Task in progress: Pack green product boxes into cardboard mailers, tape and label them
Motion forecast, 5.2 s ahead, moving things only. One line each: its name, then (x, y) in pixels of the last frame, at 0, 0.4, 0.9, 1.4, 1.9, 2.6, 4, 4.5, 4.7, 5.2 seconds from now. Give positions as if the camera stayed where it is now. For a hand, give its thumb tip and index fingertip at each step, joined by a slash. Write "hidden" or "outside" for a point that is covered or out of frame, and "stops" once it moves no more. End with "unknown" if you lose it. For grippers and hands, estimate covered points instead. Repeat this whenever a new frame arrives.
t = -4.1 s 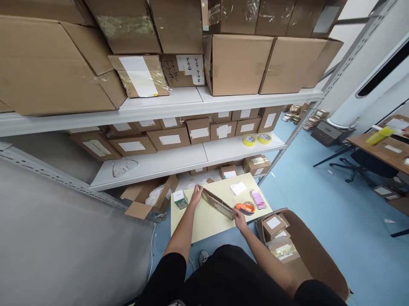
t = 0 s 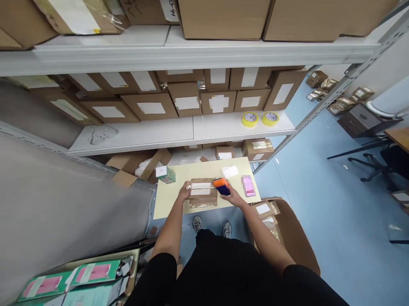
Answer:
orange and blue tape dispenser: (222, 186) (206, 189) (207, 189) (205, 190) (205, 189) (207, 188) (203, 190) (204, 188) (215, 187) (231, 188)
left hand: (194, 187)/(188, 182) (194, 187)/(188, 181) (196, 178)/(200, 188) (197, 179)/(198, 178) (194, 178)/(195, 178) (180, 181)/(182, 181) (187, 192)/(185, 191) (193, 196)/(194, 183) stops
right hand: (221, 196)/(222, 184) (205, 196)/(206, 191) (205, 196)/(206, 191) (205, 197)/(205, 191) (205, 192)/(206, 190) (207, 189)/(213, 190) (201, 191)/(209, 189) (201, 192)/(211, 187) (213, 189)/(222, 185) (228, 191)/(234, 187)

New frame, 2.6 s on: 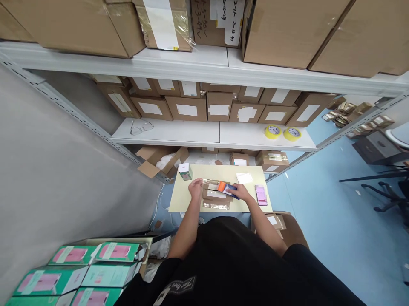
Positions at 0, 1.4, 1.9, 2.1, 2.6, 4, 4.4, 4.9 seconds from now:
brown cardboard mailer box: (216, 196) (216, 196) (217, 195) (218, 194) (219, 193) (219, 193) (218, 178) (216, 181)
orange and blue tape dispenser: (227, 189) (222, 191) (222, 190) (233, 191) (246, 194) (249, 197) stops
left hand: (203, 179)/(203, 179) (203, 191)/(200, 189) (210, 195)/(210, 183) (209, 195)/(210, 183) (209, 195)/(210, 183) (212, 189)/(205, 182) (204, 178)/(201, 174) (208, 187)/(201, 179)
right hand: (227, 190)/(231, 192) (220, 191)/(226, 190) (219, 192)/(227, 189) (231, 192)/(239, 189) (243, 195)/(249, 193) unknown

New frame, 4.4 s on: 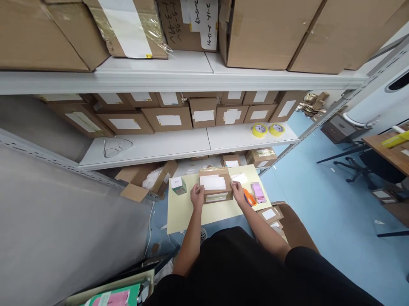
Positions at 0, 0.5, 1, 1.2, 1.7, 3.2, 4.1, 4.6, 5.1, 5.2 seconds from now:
brown cardboard mailer box: (215, 185) (213, 189) (218, 189) (218, 187) (218, 187) (219, 201) (204, 296) outside outside outside
left hand: (202, 189)/(197, 185) (207, 197)/(197, 189) (210, 205)/(203, 192) (202, 197)/(196, 188) (213, 197)/(212, 190) unknown
right hand: (233, 184)/(232, 184) (226, 196)/(226, 189) (235, 204)/(232, 193) (237, 192)/(236, 183) (227, 196)/(226, 186) (230, 204)/(223, 190) (193, 286)/(179, 279) outside outside outside

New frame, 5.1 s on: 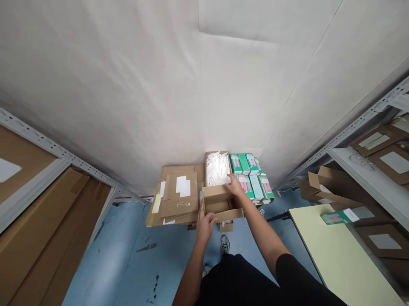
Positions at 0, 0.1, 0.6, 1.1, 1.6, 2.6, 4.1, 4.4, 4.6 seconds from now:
brown cardboard mailer box: (220, 204) (221, 203) (222, 202) (219, 203) (216, 206) (296, 229) (366, 248) stops
green product box with white top: (339, 217) (339, 217) (339, 217) (339, 217) (339, 217) (339, 217) (337, 209) (333, 204) (327, 200)
white packing strips: hidden hidden hidden (225, 167) (223, 182) (298, 238) (363, 236) stops
left hand: (215, 218)/(215, 216) (214, 216)/(215, 214) (214, 215)/(215, 213) (211, 217)/(212, 215) (207, 219)/(208, 216) (277, 235)/(278, 233) (337, 211)/(340, 207) unknown
right hand: (226, 184)/(226, 175) (224, 182)/(225, 173) (223, 179)/(222, 175) (226, 173)/(225, 170) (227, 186)/(227, 183) (311, 236)/(312, 225) (357, 225)/(364, 225) (336, 207)/(341, 202) (332, 203)/(337, 198)

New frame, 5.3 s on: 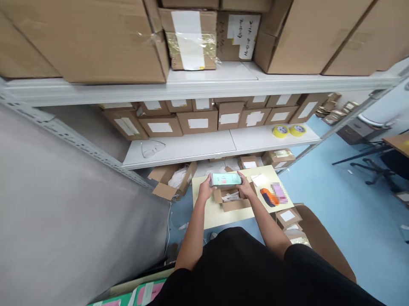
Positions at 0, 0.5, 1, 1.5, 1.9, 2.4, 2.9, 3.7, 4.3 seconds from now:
brown cardboard mailer box: (235, 196) (235, 196) (239, 192) (251, 200) (263, 232) outside outside outside outside
green product box with white top: (226, 179) (236, 196) (236, 194) (246, 201) (255, 233) outside outside outside outside
left hand: (216, 189)/(210, 174) (228, 200)/(227, 189) (231, 205)/(231, 203) (245, 213)/(244, 212) (257, 248)/(258, 247) outside outside outside outside
right hand: (236, 186)/(236, 172) (249, 193)/(251, 179) (253, 197)/(253, 185) (269, 201)/(267, 187) (268, 220)/(261, 205) outside outside outside outside

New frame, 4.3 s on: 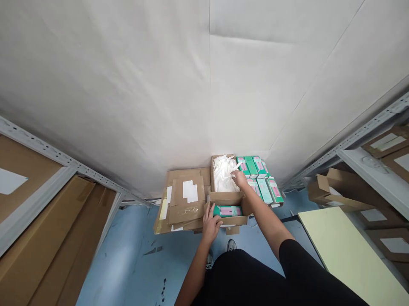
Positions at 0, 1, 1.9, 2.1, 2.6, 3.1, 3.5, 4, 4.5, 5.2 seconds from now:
brown cardboard mailer box: (228, 209) (257, 224) (390, 299) (391, 292) (370, 265) (367, 269) (367, 271) (371, 277) (374, 279) (382, 277)
green product box with white top: (227, 211) (254, 226) (381, 298) (383, 290) (365, 264) (373, 275) stops
white packing strips: (236, 167) (260, 225) (388, 305) (388, 296) (369, 270) (376, 280) stops
left hand: (220, 223)/(220, 223) (247, 235)/(246, 236) (363, 291)/(361, 289) (362, 279)/(360, 278) (350, 252)/(350, 254) (354, 260)/(353, 259) (357, 264)/(355, 263) (355, 263)/(360, 256) (353, 263)/(357, 251) (359, 257)/(364, 252)
right hand: (233, 178)/(229, 175) (273, 231)/(273, 220) outside outside outside outside outside outside unknown

